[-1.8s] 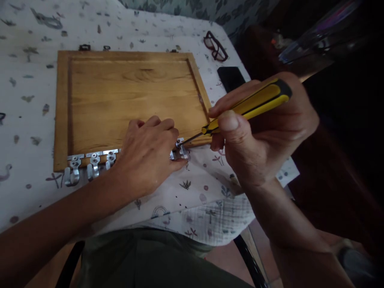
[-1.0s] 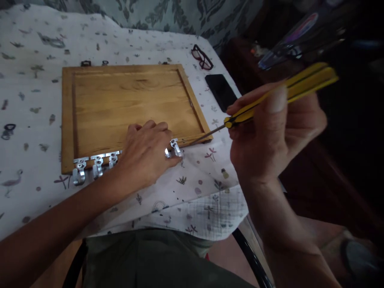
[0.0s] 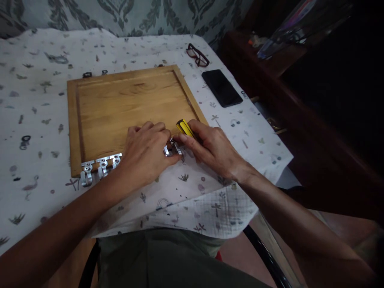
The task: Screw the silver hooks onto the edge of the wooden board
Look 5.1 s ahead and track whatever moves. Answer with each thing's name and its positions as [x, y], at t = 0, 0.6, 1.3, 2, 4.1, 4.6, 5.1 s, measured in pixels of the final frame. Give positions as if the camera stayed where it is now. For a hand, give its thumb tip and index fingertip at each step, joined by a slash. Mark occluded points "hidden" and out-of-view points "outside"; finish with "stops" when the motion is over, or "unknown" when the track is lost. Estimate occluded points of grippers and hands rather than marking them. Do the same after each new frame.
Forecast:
left hand: [176, 152]/[167, 149] [165, 156]/[154, 150] [168, 156]/[162, 148] [176, 153]/[168, 147] [178, 157]/[167, 149] [178, 157]/[170, 149] [176, 155]/[170, 149]

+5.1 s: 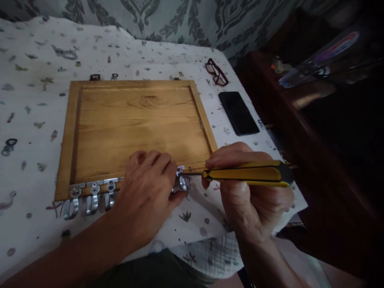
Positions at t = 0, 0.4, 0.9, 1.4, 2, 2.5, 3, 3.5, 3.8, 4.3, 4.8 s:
yellow and black screwdriver: hidden [235, 168] [228, 181] [326, 166] [237, 159] [228, 164] [230, 165] [253, 164] [246, 166] [239, 170] [231, 164]

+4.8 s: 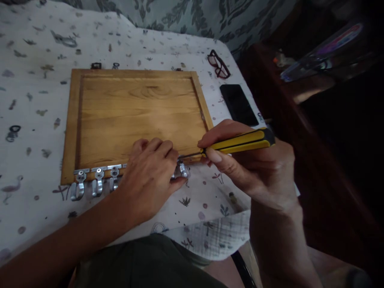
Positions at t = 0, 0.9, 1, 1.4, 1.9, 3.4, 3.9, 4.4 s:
yellow and black screwdriver: [232, 145] [296, 133] [296, 135] [242, 149] [237, 146] [219, 137] [229, 139] [245, 141]
right hand: [201, 155]/[201, 152] [246, 133]/[229, 139] [243, 135]/[229, 139] [211, 154]/[211, 146] [208, 150]/[207, 143] [184, 164]/[199, 152] [202, 149]/[207, 149] [209, 147]/[210, 145]

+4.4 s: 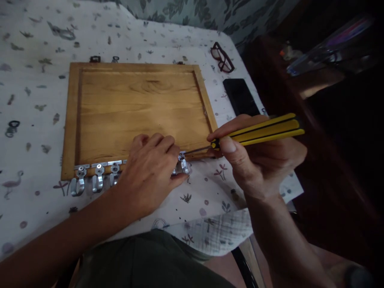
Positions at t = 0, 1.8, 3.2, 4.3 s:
yellow and black screwdriver: [251, 134] [304, 136] [232, 134] hidden
right hand: [212, 141]/[214, 139] [246, 131]/[229, 137] [192, 150]/[210, 150] unknown

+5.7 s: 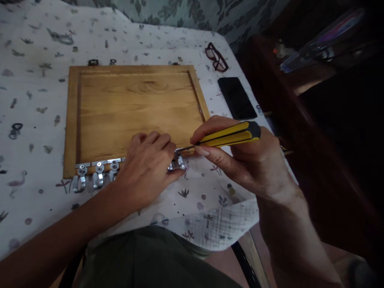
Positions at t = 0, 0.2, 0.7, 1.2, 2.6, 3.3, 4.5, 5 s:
yellow and black screwdriver: [222, 137] [222, 136] [218, 134] [218, 133] [225, 138] [222, 134] [236, 143] [228, 151]
right hand: [193, 151]/[191, 146] [193, 153]/[192, 146] [184, 150]/[194, 151] [186, 146]/[194, 147] [195, 147]/[196, 149] [192, 146]/[194, 148] [204, 150]/[202, 148] [188, 159]/[199, 152]

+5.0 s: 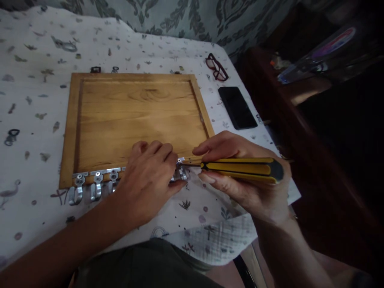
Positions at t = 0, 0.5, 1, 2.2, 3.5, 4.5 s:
yellow and black screwdriver: [234, 168] [232, 164] [229, 166] [238, 160] [256, 159] [237, 158]
right hand: [191, 174]/[203, 167] [208, 179]/[200, 153] [193, 174]/[197, 156] [220, 166]/[216, 151] [234, 157]/[226, 152] [208, 166]/[205, 156]

